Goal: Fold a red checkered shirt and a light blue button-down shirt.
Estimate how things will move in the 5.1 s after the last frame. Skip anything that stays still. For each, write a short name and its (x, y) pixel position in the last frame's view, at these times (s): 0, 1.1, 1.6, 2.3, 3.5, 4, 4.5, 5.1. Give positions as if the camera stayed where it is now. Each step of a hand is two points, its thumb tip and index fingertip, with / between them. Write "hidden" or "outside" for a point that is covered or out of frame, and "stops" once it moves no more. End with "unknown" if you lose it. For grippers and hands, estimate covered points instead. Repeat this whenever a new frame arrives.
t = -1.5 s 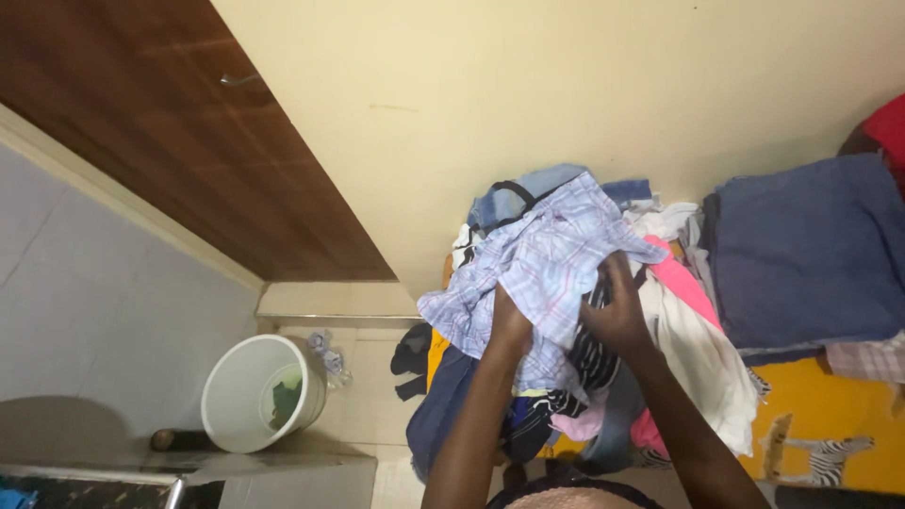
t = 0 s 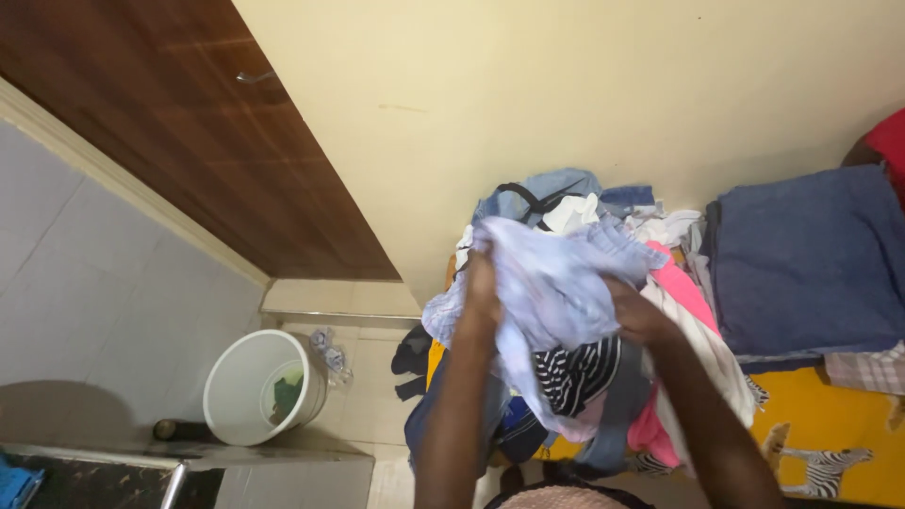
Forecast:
light blue plaid button-down shirt: (552, 290) (552, 258) (551, 258) (582, 270) (726, 326) (604, 308) (596, 295) (595, 296)
left hand: (494, 242)/(519, 236) (514, 253)/(502, 262) (594, 280)/(596, 262) (532, 218)/(543, 222) (516, 259)/(527, 246) (555, 202)/(547, 198) (549, 311)/(537, 297) (582, 391)/(568, 367)
right hand: (602, 279)/(580, 276) (634, 178)/(637, 158) (556, 286)/(548, 268) (627, 251)/(622, 241) unknown

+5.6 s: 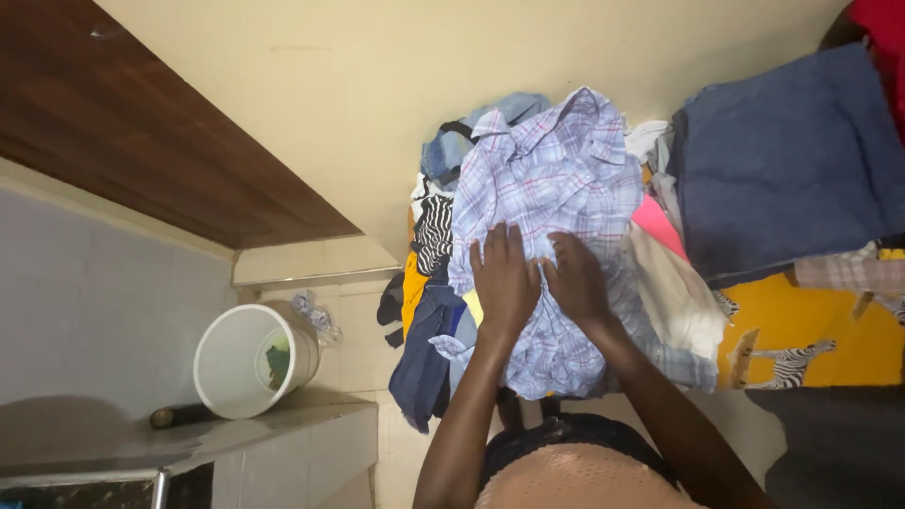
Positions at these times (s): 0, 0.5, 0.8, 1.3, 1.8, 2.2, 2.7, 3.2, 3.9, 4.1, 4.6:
light blue plaid button-down shirt: (549, 233) (544, 231) (547, 249) (547, 238) (547, 237) (545, 222) (536, 220) (575, 235) (553, 236) (548, 237) (536, 241)
left hand: (535, 260)/(514, 226) (529, 215)/(514, 201) (535, 231)/(506, 197) (537, 242)/(528, 216) (507, 234)/(498, 219) (535, 228)/(525, 222) (516, 218)/(512, 221) (590, 191)/(556, 185) (507, 148)/(501, 147) (514, 142)/(508, 142) (496, 168)/(492, 160)
right hand: (544, 261)/(554, 234) (548, 238)/(552, 234) (507, 191)/(512, 173) (531, 172)/(534, 170) (542, 174)/(546, 156) (546, 239)/(550, 230) (540, 232)/(542, 229) (548, 270)/(548, 255) (582, 287)/(570, 276) (579, 257)/(575, 246) (538, 222)/(539, 203)

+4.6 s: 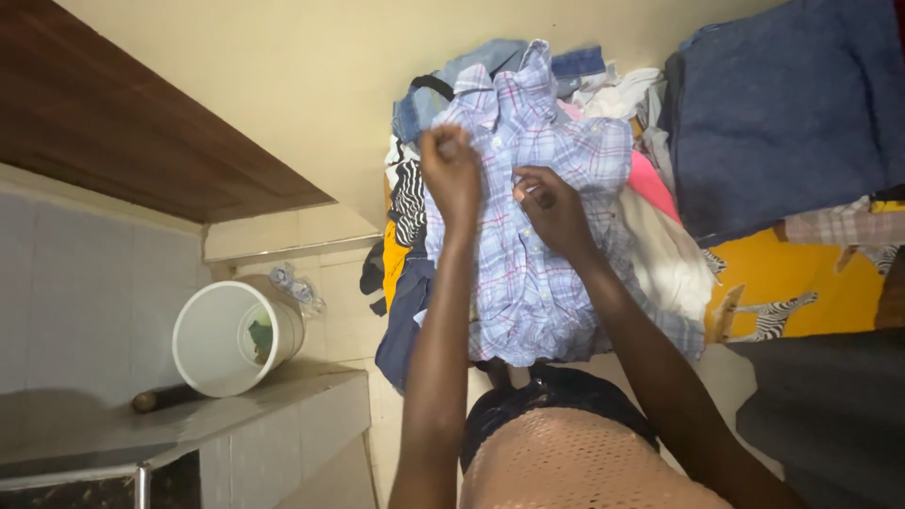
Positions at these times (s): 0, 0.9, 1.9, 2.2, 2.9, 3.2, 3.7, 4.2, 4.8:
left hand: (470, 137)/(465, 127) (504, 236)/(500, 230) (497, 191)/(488, 186) (495, 186)/(489, 185) (496, 189)/(493, 187) (503, 186)/(498, 187) (500, 186)/(480, 180) (494, 189)/(472, 189) (503, 190)/(503, 188)
right hand: (517, 194)/(517, 174) (539, 165)/(543, 161) (511, 188)/(515, 185) (509, 188)/(512, 186) (520, 183)/(524, 176) (514, 189)/(520, 184) (515, 192)/(520, 188) (515, 191)/(522, 185) (518, 193)/(512, 193)

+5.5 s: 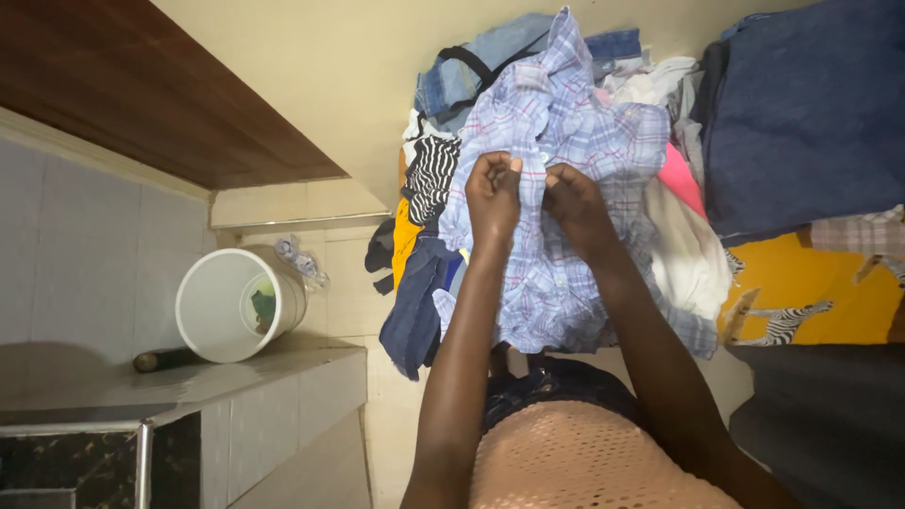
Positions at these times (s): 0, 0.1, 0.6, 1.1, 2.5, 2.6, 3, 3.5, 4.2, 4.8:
left hand: (521, 161)/(515, 161) (522, 160)/(515, 160) (520, 165)/(515, 168) (537, 190)/(537, 169) (500, 182)/(497, 176) (504, 177)/(501, 170) (538, 162)/(530, 155) (537, 170)/(531, 163) (530, 165)/(537, 161) (542, 168)/(540, 162)
right hand: (549, 178)/(543, 185) (550, 175)/(543, 183) (540, 168)/(537, 171) (538, 176)/(537, 177) (528, 153)/(533, 145) (538, 152)/(541, 146) (553, 158)/(557, 157) (553, 162)/(553, 155) (552, 162)/(553, 155) (545, 165)/(547, 159)

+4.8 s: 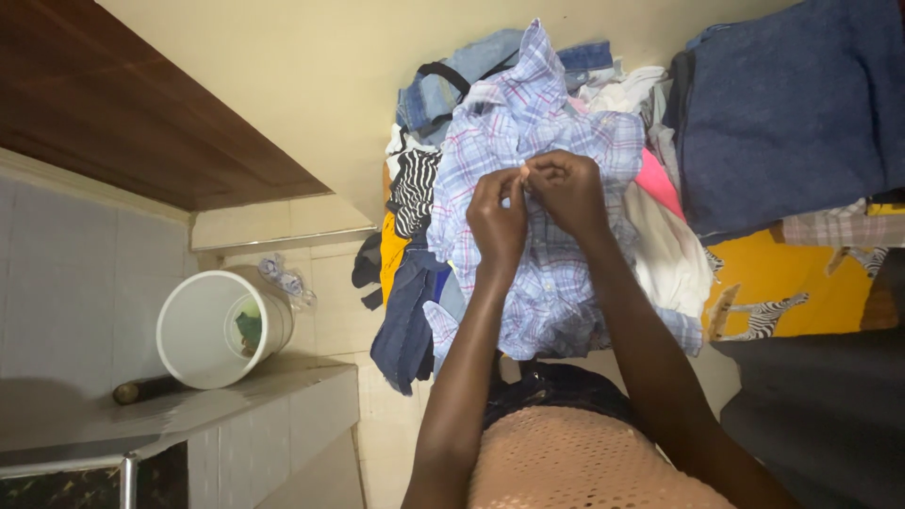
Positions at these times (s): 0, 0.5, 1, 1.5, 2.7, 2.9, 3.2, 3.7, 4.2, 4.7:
left hand: (521, 176)/(519, 171) (521, 177)/(519, 170) (519, 178)/(515, 172) (517, 178)/(517, 175) (527, 182)/(525, 178) (527, 180)/(525, 176) (522, 177)/(521, 173) (534, 201)/(525, 200) (503, 199)/(501, 198) (513, 207)/(510, 197)
right hand: (524, 174)/(526, 167) (533, 165)/(532, 163) (525, 176)/(527, 167) (528, 177)/(532, 168) (532, 175)/(532, 171) (534, 174)/(535, 172) (541, 170)/(542, 165) (542, 190)/(542, 185) (530, 197)/(533, 194) (528, 204)/(526, 197)

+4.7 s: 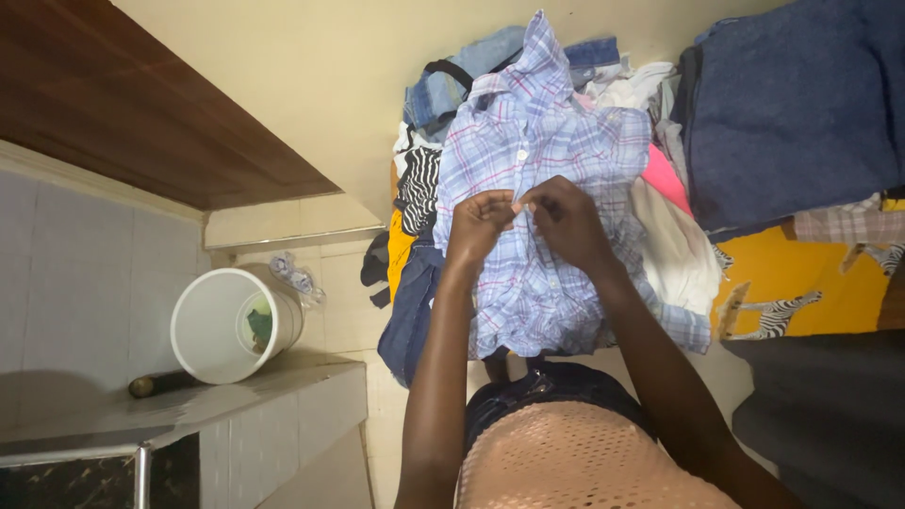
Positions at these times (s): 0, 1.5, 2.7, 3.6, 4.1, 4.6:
right hand: (533, 205)/(531, 198) (530, 212)/(537, 196) (542, 206)/(547, 198) (538, 202)/(552, 197) (536, 206)/(546, 202) (528, 208)/(536, 203)

